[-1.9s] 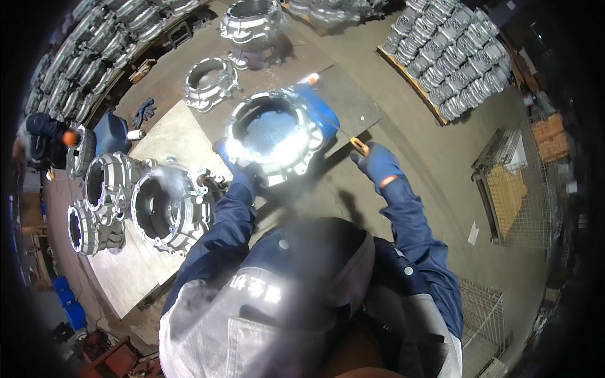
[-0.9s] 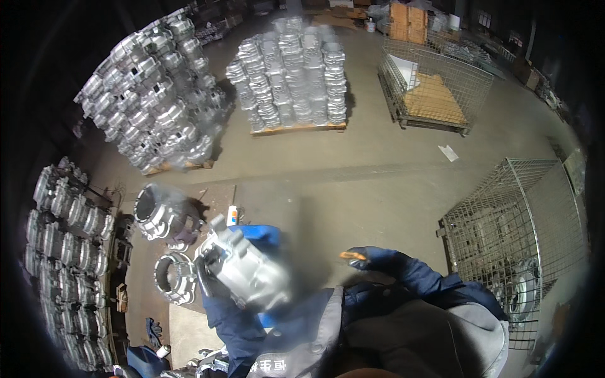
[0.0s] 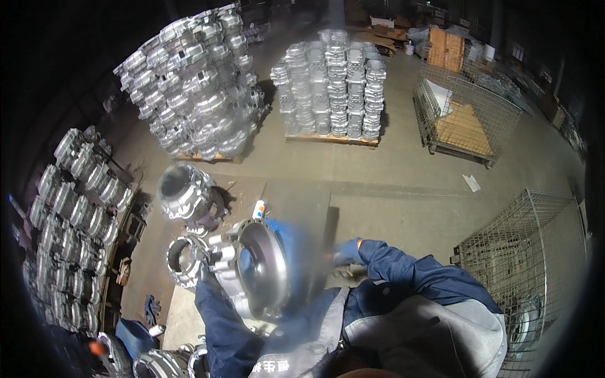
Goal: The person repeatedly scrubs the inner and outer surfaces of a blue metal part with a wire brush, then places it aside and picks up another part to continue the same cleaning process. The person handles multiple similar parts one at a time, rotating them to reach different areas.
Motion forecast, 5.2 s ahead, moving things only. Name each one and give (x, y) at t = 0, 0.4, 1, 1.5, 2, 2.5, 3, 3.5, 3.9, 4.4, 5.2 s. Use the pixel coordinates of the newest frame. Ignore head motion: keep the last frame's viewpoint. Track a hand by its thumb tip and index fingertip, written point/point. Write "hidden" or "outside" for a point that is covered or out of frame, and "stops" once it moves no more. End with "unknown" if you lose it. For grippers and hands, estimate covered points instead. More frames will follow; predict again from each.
silver cast metal housing: (251, 269) (257, 268) (259, 260) (257, 258) stops
long file with orange handle: (327, 257) (311, 255) (308, 262) (308, 264) (328, 270) (306, 225) (330, 275) (318, 264) (331, 269) (331, 273) (322, 256)
left hand: (183, 238)/(182, 233) (230, 247)/(220, 240) (233, 212)/(224, 208) (229, 207)/(221, 204) (231, 208)/(224, 204) (230, 209)/(221, 205) (228, 206)/(220, 203) (227, 208)/(220, 206) (226, 208)/(218, 205) (220, 209)/(210, 210) (223, 207)/(212, 208)
right hand: (321, 258)/(325, 258) (314, 258)/(307, 260) (312, 261)/(308, 258) (327, 266)/(321, 263) (350, 272)/(346, 272) (320, 234)/(324, 227) (352, 276)/(346, 276) (335, 275)/(330, 267) (355, 281)/(344, 275) (351, 286)/(344, 278) (342, 273)/(335, 266)

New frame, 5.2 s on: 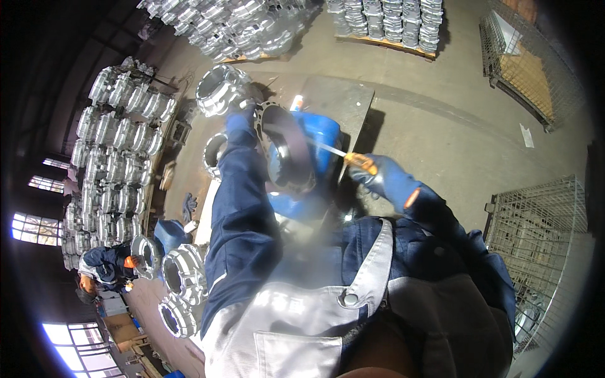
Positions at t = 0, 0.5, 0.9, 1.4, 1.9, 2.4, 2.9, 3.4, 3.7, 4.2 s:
long file with orange handle: (335, 151) (330, 139) (330, 130) (323, 133) (333, 118) (331, 114) (332, 119) (332, 119) (332, 119) (339, 121)
left hand: (251, 100)/(241, 102) (250, 101)/(246, 107) (251, 103)/(245, 105) (251, 100)/(248, 100) (253, 102)/(249, 105) (259, 106)/(255, 103) (257, 103)/(251, 101) (256, 101)/(250, 98) stops
right hand: (351, 174)/(348, 166) (344, 159)/(341, 151) (345, 147)/(343, 144) (340, 149)/(342, 144) (345, 127)/(349, 135) (337, 123)/(337, 121) (340, 131)/(341, 129) (340, 125)/(337, 124) (336, 129)/(334, 125) (343, 128)/(344, 130)

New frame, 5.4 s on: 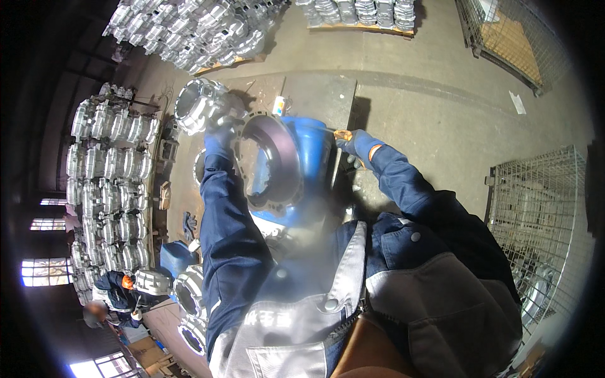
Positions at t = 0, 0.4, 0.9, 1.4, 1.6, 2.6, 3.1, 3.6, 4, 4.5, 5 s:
long file with orange handle: (327, 130) (327, 134) (322, 134) (339, 173) (346, 193) (335, 174) (324, 186) (329, 173) (323, 169) (321, 153) (312, 151)
right hand: (333, 138)/(334, 138) (334, 141)/(337, 139) (330, 146)/(331, 143) (353, 184)/(352, 176) (365, 201)/(363, 194) (369, 192)/(359, 185) (356, 203)/(349, 194) (353, 197)/(347, 187) (346, 191)/(340, 179) (340, 171)/(341, 165) (336, 172)/(333, 165)

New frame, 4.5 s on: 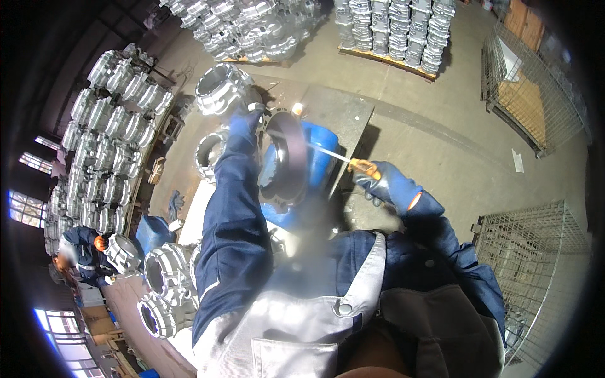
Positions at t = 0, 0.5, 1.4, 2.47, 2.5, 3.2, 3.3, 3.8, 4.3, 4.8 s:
long file with orange handle: (338, 157) (332, 152) (332, 132) (334, 132) (334, 132) (341, 134) (336, 137) (338, 144) stops
right hand: (352, 177)/(353, 173) (350, 176)/(347, 170) (346, 152)/(344, 147) (344, 143)/(344, 144) (342, 142)/(344, 144) (345, 145)/(350, 150) (342, 144)/(344, 151) (346, 149)/(347, 159) (342, 160)/(344, 155) (340, 156)/(342, 156)

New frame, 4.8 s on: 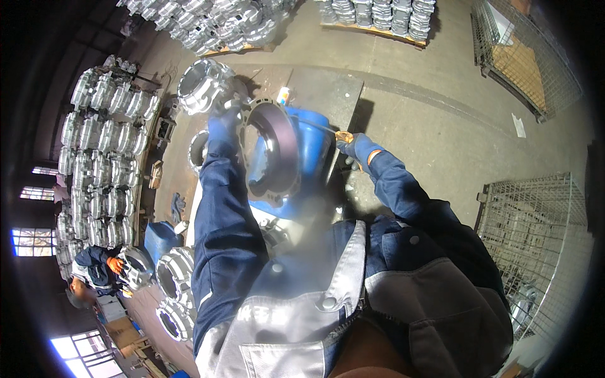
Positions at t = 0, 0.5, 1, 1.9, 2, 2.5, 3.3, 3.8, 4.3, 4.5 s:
silver cast metal housing: (268, 151) (269, 152) (270, 154) (244, 172) (247, 178) (268, 184) (269, 164) (266, 169) (263, 158) (242, 143)
long file with orange handle: (326, 129) (324, 129) (339, 170) (381, 148) (384, 145) (291, 160) (301, 198) (364, 138) (420, 171) (404, 159)
left hand: (236, 102)/(232, 97) (236, 103)/(232, 98) (238, 100)/(231, 98) (187, 165)/(191, 162) (194, 188)/(198, 184) (270, 235)/(275, 231) (270, 218)/(273, 217) (299, 198)/(276, 184) (286, 189)/(285, 189) (258, 171)/(253, 167)
right hand: (332, 139)/(335, 137) (332, 137)/(333, 137) (355, 182)/(355, 180) (394, 168)/(395, 169) (395, 163)/(396, 164) (293, 165)/(309, 156) (321, 206)/(319, 194) (383, 152)/(394, 149) (430, 186)/(428, 181) (418, 169)/(412, 164)

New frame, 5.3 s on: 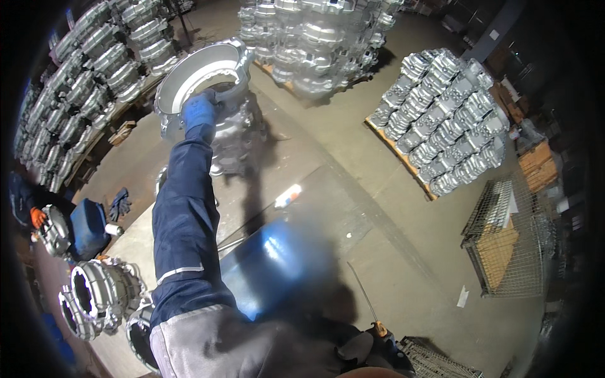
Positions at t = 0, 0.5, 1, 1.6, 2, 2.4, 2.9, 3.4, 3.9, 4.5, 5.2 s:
silver cast metal housing: (203, 87) (219, 96) (213, 112) stops
silver cast metal housing: (142, 335) (142, 335) (142, 335) (161, 345) (157, 338) (153, 307) (254, 289) (249, 311) stops
long file with orange handle: (369, 304) (385, 305) (369, 277) (319, 306) (343, 313) (350, 323) (361, 357) (307, 310) (294, 310) (315, 354) (296, 356)
left hand: (218, 106)/(212, 98) (228, 113)/(225, 108) (282, 267)/(276, 257) (173, 326)/(160, 329) (161, 321)/(151, 319) (147, 304)/(146, 299) (262, 302)/(258, 293) (257, 320)/(245, 308) (230, 338)/(227, 335) (241, 335)/(235, 329) (239, 334)/(234, 331)
right hand: (368, 309)/(364, 312) (370, 302)/(368, 304) (373, 306)/(371, 300) (338, 334)/(334, 324) (342, 339)/(347, 330) (346, 347)/(355, 336) (356, 377)/(367, 365) (310, 327)/(321, 313) (295, 320)/(306, 304) (330, 369)/(331, 354) (305, 371)/(313, 357)

